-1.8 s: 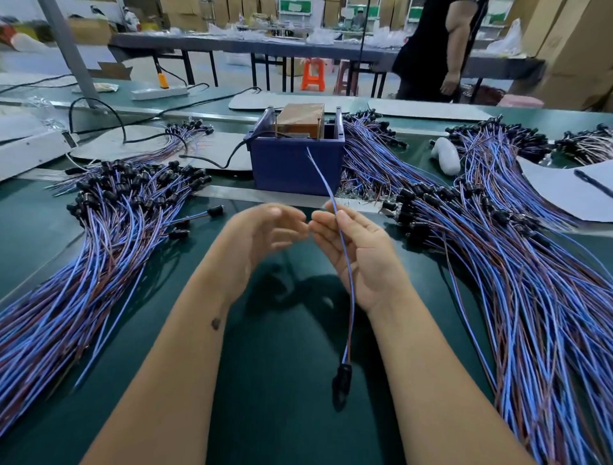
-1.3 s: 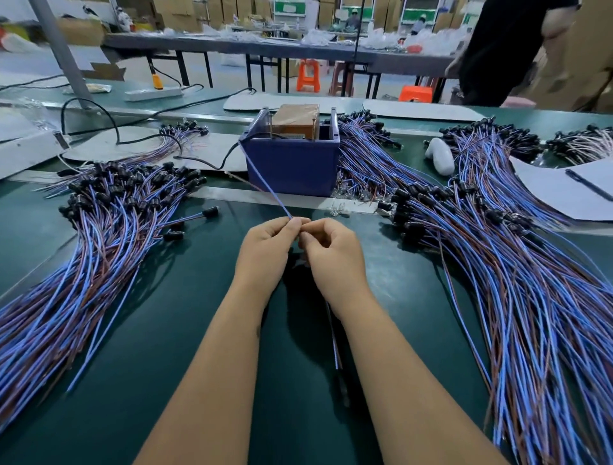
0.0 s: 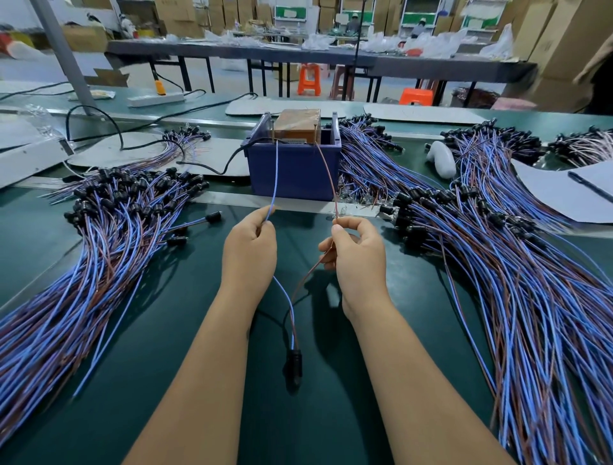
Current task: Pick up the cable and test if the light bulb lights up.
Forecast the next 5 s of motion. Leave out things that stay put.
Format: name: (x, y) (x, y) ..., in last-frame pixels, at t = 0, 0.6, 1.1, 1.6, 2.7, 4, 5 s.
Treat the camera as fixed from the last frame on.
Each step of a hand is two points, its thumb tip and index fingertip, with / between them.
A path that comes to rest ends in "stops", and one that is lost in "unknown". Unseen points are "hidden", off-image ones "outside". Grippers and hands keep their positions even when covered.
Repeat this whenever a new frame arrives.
blue and brown cable with bulb: (285, 288) (277, 288) (275, 290) (273, 278) (354, 295) hidden hidden
blue and brown cable with bulb: (167, 242) (167, 242) (167, 242) (167, 242) (167, 242) (167, 242) (198, 228)
left hand: (262, 223)/(273, 203) (248, 226)/(260, 208) (245, 228)/(259, 211) (266, 221)/(278, 218) (346, 294)/(360, 288) (273, 235)/(283, 230) (214, 239)/(213, 236)
right hand: (337, 228)/(332, 223) (333, 228)/(327, 224) (332, 229)/(325, 223) (316, 229)/(309, 226) (372, 217)/(354, 229) (315, 253)/(313, 246) (321, 250)/(312, 253)

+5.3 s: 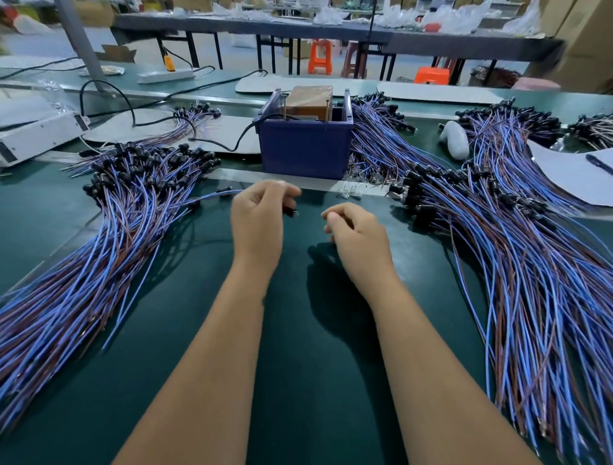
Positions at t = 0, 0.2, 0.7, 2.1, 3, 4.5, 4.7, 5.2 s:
blue and brown cable with bulb: (225, 193) (271, 205) (337, 221) (297, 249) (290, 264) stops
left hand: (280, 186)/(301, 195) (327, 191)/(349, 217) (291, 202)/(307, 201) (293, 217)/(303, 202) (270, 189)/(289, 191) (269, 188)/(286, 186) stops
right hand: (332, 213)/(321, 220) (344, 191)/(314, 203) (333, 212)/(328, 208) (328, 205)/(330, 212) (339, 209)/(337, 202) (341, 210)/(340, 203) stops

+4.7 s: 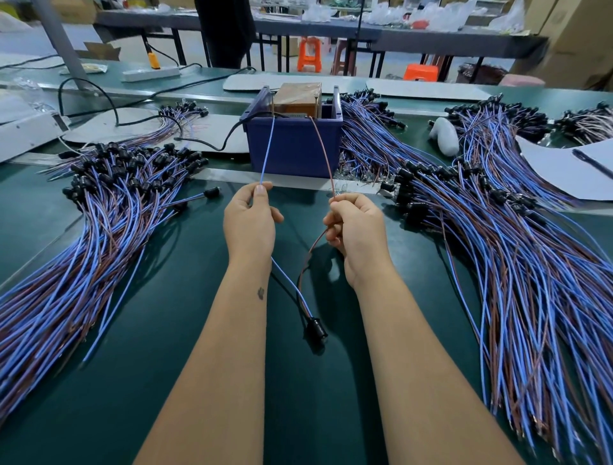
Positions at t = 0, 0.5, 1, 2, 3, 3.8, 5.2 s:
blue and brown cable with bulb: (278, 265) (278, 265) (293, 251) (373, 236) hidden hidden hidden
blue and brown cable with bulb: (180, 201) (180, 201) (180, 201) (180, 201) (180, 201) (178, 208) (321, 240)
left hand: (256, 187)/(274, 185) (254, 187)/(271, 183) (311, 194)/(322, 193) (337, 264)/(365, 263) (232, 220)/(241, 216) (220, 214)/(206, 193) (305, 202)/(308, 200)
right hand: (333, 208)/(330, 203) (337, 210)/(334, 204) (310, 205)/(306, 201) (375, 199)/(357, 208) (311, 227)/(309, 217) (309, 230)/(303, 228) (311, 220)/(310, 216)

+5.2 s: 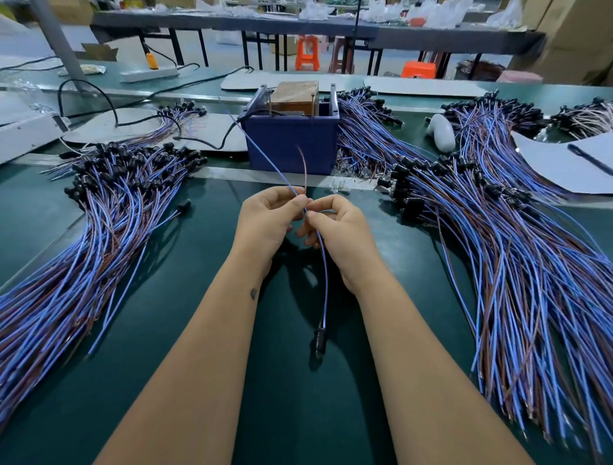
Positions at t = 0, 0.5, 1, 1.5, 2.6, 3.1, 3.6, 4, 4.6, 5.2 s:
blue and brown cable with bulb: (317, 233) (318, 232) (291, 243) (273, 242) (267, 243) (268, 246) (264, 245) (262, 245) (266, 245) (263, 253)
left hand: (303, 198)/(306, 196) (305, 204)/(315, 200) (281, 196)/(297, 197) (263, 193)/(277, 193) (244, 192)/(259, 186) (247, 192)/(262, 187) (239, 191)/(253, 185) (239, 192)/(255, 185) (256, 188)/(271, 185) (263, 191)/(279, 191)
right hand: (308, 216)/(307, 212) (310, 205)/(305, 208) (327, 197)/(325, 201) (340, 192)/(337, 193) (346, 197)/(342, 199) (339, 198)/(335, 200) (334, 199)/(330, 202) (336, 199)/(332, 202) (334, 199)/(329, 203) (327, 200)/(323, 206)

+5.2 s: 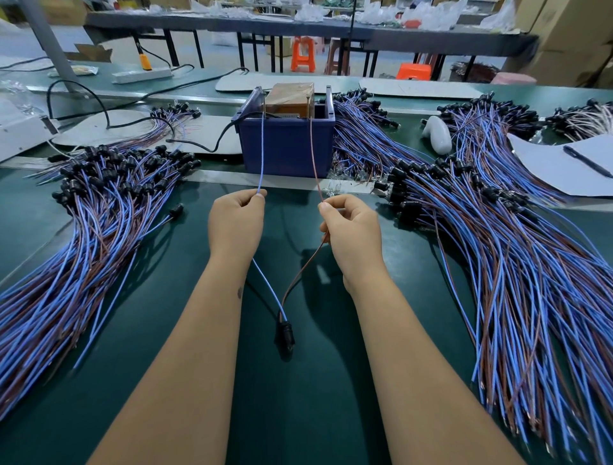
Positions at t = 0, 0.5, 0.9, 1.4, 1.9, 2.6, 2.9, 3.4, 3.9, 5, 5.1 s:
left hand: (258, 196)/(274, 195) (257, 195)/(273, 194) (258, 194)/(273, 201) (258, 197)/(274, 192) (259, 196)/(272, 190) (258, 197)/(271, 192) (256, 194)/(271, 188) (258, 190)/(271, 184) (271, 197)/(286, 192) (265, 225)/(274, 238) (259, 219)/(275, 229)
right hand: (324, 205)/(319, 210) (322, 204)/(318, 210) (321, 205)/(316, 211) (319, 204)/(314, 209) (320, 200)/(315, 204) (323, 202)/(317, 206) (332, 200)/(327, 203) (337, 199)/(332, 202) (337, 201)/(330, 204) (368, 194)/(361, 197) (365, 196)/(361, 199)

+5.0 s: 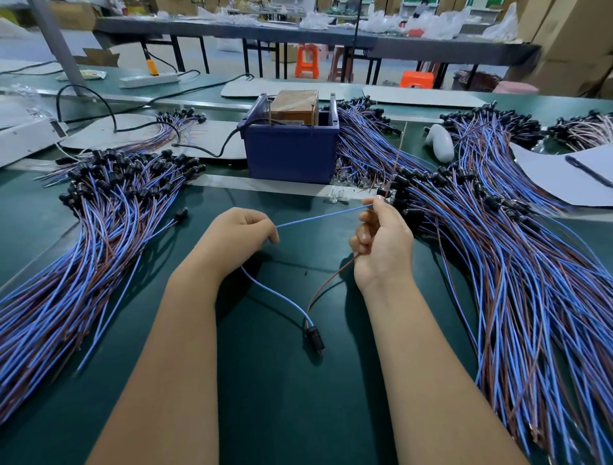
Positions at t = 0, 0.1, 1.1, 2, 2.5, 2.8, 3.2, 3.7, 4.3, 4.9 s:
blue and brown cable with bulb: (251, 273) (252, 272) (265, 264) (267, 262) (267, 262) (269, 263) (267, 260) (266, 260) (266, 259) (264, 256)
left hand: (268, 230)/(276, 243) (262, 225)/(278, 234) (246, 182)/(265, 189) (239, 180)/(258, 183) (254, 176)/(270, 179) (262, 177)/(277, 181) (262, 177)/(278, 183) (271, 183)/(284, 190) (245, 178)/(263, 181) (242, 177)/(254, 187)
right hand: (370, 202)/(363, 205) (368, 203)/(364, 206) (337, 187)/(327, 178) (330, 188)/(320, 180) stops

